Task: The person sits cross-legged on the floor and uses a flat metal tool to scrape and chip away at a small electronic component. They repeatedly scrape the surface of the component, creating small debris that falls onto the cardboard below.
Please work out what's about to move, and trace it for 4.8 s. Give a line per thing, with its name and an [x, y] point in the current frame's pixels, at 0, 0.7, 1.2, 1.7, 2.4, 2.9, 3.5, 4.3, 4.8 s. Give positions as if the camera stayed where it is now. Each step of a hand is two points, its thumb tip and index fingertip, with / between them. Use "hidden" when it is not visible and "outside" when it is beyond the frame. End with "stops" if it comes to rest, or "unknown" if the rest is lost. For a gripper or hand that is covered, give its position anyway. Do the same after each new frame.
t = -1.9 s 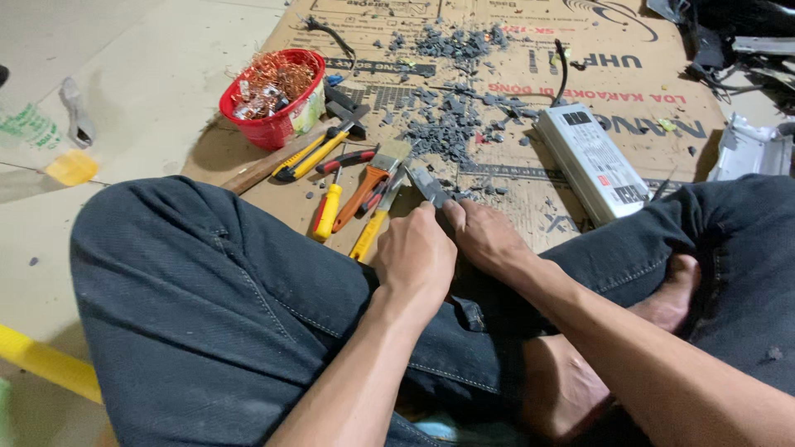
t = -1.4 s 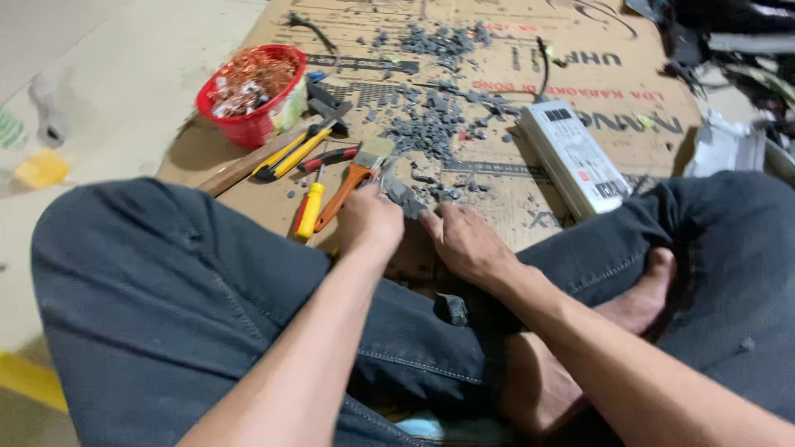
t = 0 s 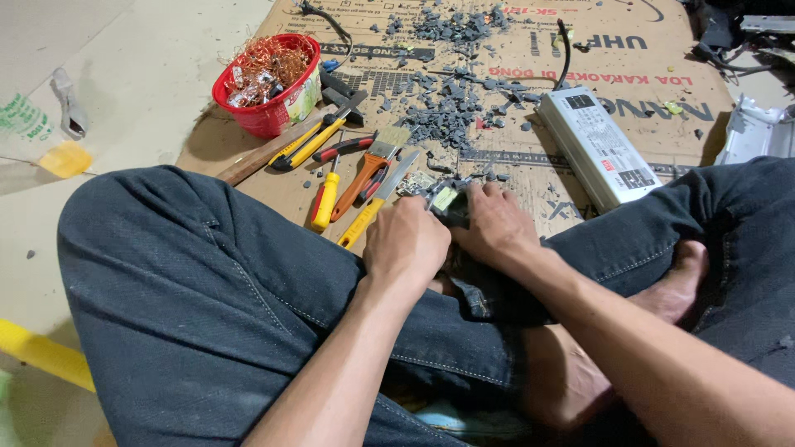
circuit board coated in gray potting compound: [455, 202] [462, 202] [459, 195] [454, 201] [438, 206] [454, 196] [443, 188] [460, 194] [463, 194]
thin metal flat screwdriver: [430, 202] [435, 207] [437, 202] [414, 199] [424, 202] [431, 205] hidden hidden [436, 198]
left hand: [425, 219]/[427, 221] [426, 218]/[429, 220] [429, 216]/[432, 214] [417, 231]/[422, 237] [422, 239]/[423, 245] [413, 234]/[422, 231] [434, 220]/[439, 231] [422, 239]/[424, 245] [429, 219]/[429, 221]
right hand: [455, 235]/[471, 199] [455, 230]/[461, 185] [460, 224]/[471, 178] [447, 227]/[469, 191] [450, 235]/[459, 203] [444, 222]/[470, 197] [467, 214]/[464, 192] [443, 205]/[467, 177] [450, 225]/[474, 176]

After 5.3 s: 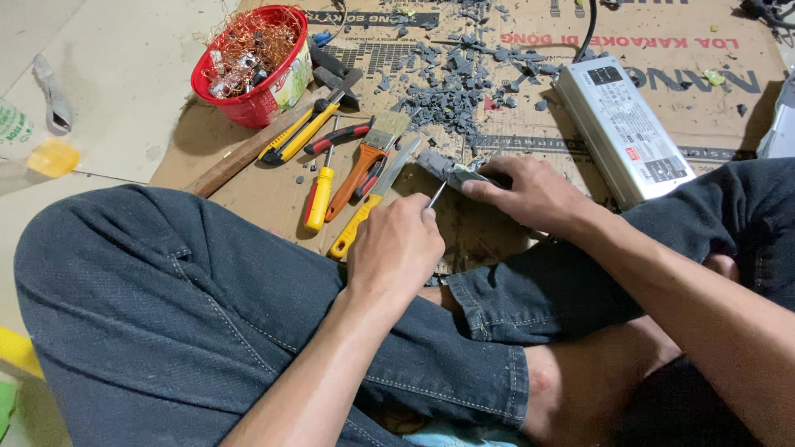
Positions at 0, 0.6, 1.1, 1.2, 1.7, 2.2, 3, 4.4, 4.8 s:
circuit board coated in gray potting compound: [468, 178] [461, 180] [466, 189] [467, 189] [469, 181] [466, 184] [466, 186] [465, 194] [463, 193]
thin metal flat screwdriver: [435, 197] [434, 190] [434, 195] [433, 195] [420, 171] [436, 188] [437, 185] [434, 198] hidden
left hand: [430, 214]/[430, 212] [424, 213]/[427, 196] [419, 217]/[424, 204] [423, 220]/[428, 205] [420, 209]/[428, 182] [429, 199]/[435, 193] [426, 216]/[430, 197] [419, 207]/[428, 205] [430, 206]/[433, 204]
right hand: [456, 181]/[479, 171] [456, 187]/[476, 174] [466, 215]/[470, 182] [466, 213]/[470, 181] [465, 211]/[481, 193] [464, 211]/[478, 192] [464, 215]/[479, 192] [447, 230]/[487, 188] [452, 226]/[484, 186]

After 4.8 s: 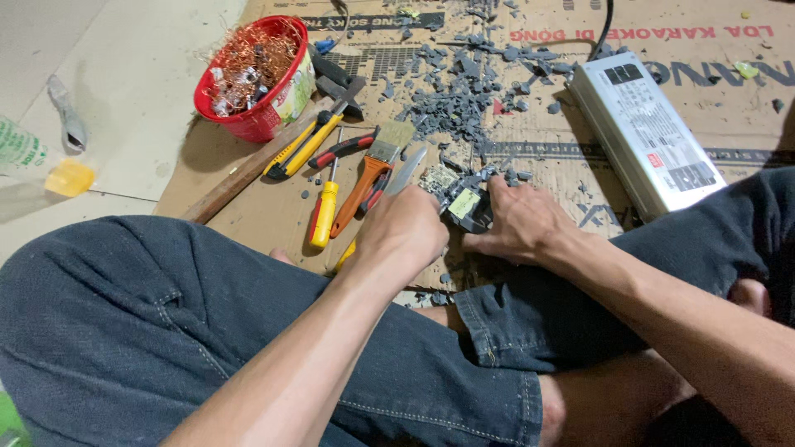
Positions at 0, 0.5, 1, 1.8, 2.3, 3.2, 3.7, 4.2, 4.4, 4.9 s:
thin metal flat screwdriver: hidden hidden hidden [430, 208] hidden hidden [447, 209] [443, 218] [441, 221] [440, 199]
left hand: [435, 226]/[439, 221] [457, 246]/[447, 242] [438, 188]/[440, 197] [424, 220]/[430, 217] [435, 204]/[424, 200] [440, 222]/[440, 213] [448, 238]/[442, 220] [446, 233]/[443, 223] [439, 234]/[438, 224] [422, 247]/[440, 231]
right hand: [460, 243]/[493, 198] [472, 251]/[493, 209] [460, 240]/[496, 190] [453, 244]/[498, 207] [453, 239]/[496, 200] [470, 231]/[500, 204] [447, 246]/[485, 207] [477, 223]/[487, 208] [462, 234]/[491, 210] [454, 238]/[489, 220]

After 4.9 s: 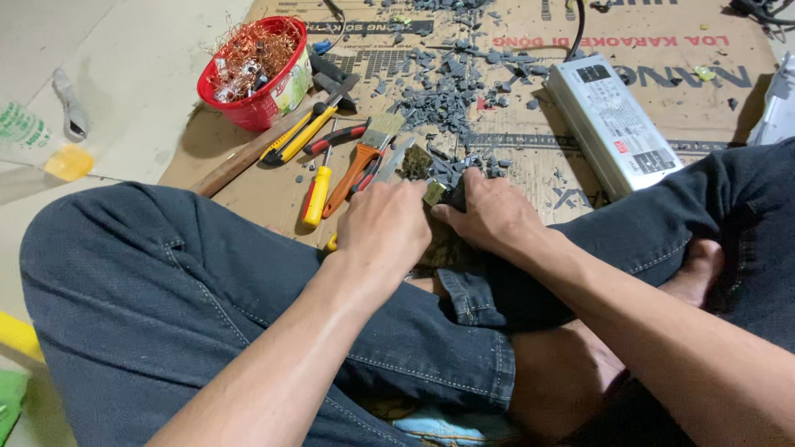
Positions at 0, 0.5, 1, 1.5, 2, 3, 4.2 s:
circuit board coated in gray potting compound: [445, 189] [450, 177] [442, 196] [438, 190] [443, 188] [435, 174] [435, 196]
thin metal flat screwdriver: [423, 173] [422, 149] [421, 124] [418, 151] [415, 175] [409, 155] hidden
left hand: [404, 208]/[422, 199] [432, 205]/[429, 182] [415, 144]/[423, 133] [411, 204]/[420, 195] [393, 187]/[402, 179] [400, 178]/[400, 162] [379, 168]/[383, 188]
right hand: [436, 211]/[469, 196] [444, 217]/[469, 202] [425, 219]/[459, 194] [428, 214]/[461, 199] [431, 213]/[462, 198] [426, 193]/[455, 163] [436, 219]/[444, 175]

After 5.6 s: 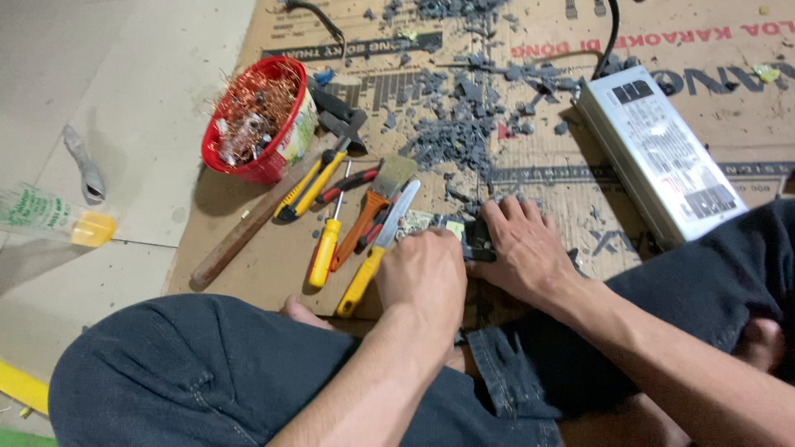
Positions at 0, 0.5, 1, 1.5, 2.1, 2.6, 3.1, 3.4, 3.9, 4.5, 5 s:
circuit board coated in gray potting compound: [467, 236] [464, 234] [457, 233] [456, 242] [454, 252] [453, 253] [456, 252] [454, 252] [453, 237] [459, 242] [460, 250]
thin metal flat screwdriver: hidden hidden [422, 227] [422, 249] [429, 271] [429, 262] hidden hidden hidden [439, 250] [444, 247]
left hand: [430, 256]/[429, 260] [430, 246]/[437, 248] [421, 242]/[420, 239] [416, 268]/[418, 263] [421, 300]/[418, 269] [418, 293]/[423, 269] [420, 282]/[435, 278] [418, 285]/[423, 279] [435, 285]/[441, 283] [440, 279]/[442, 261] [430, 271]/[442, 264]
right hand: [466, 277]/[489, 227] [461, 274]/[489, 227] [439, 236]/[473, 222] [450, 219]/[460, 224] [441, 281]/[485, 256] [438, 280]/[486, 255] [443, 276]/[478, 254] [443, 274]/[475, 255] [479, 261]/[482, 252] [453, 272]/[488, 251] [473, 249]/[481, 254]

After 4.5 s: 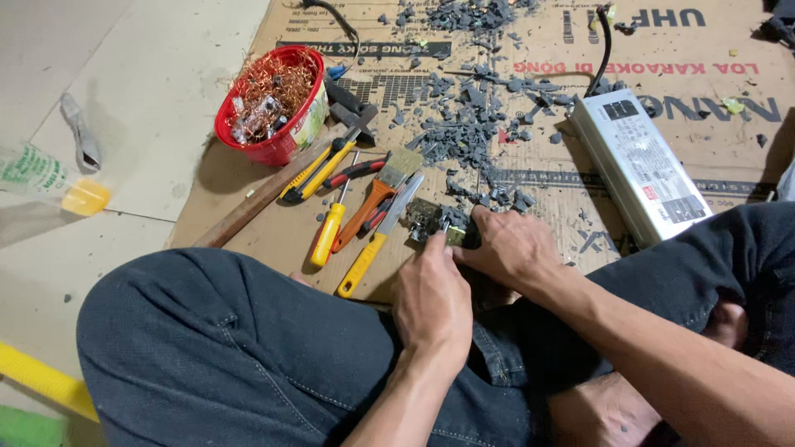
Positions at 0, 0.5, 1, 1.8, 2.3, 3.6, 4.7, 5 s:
left hand: [445, 255]/[445, 241] [433, 250]/[443, 247] [452, 242]/[450, 227] [442, 240]/[445, 228] [445, 261]/[451, 247] [435, 251]/[443, 260] [451, 260]/[459, 255] [442, 252]/[448, 251]
right hand: [452, 255]/[485, 239] [473, 234]/[481, 239] [454, 252]/[484, 236] [493, 211]/[497, 208] [457, 249]/[487, 231] [466, 265]/[487, 246] [463, 267]/[486, 246] [463, 246]/[478, 236]

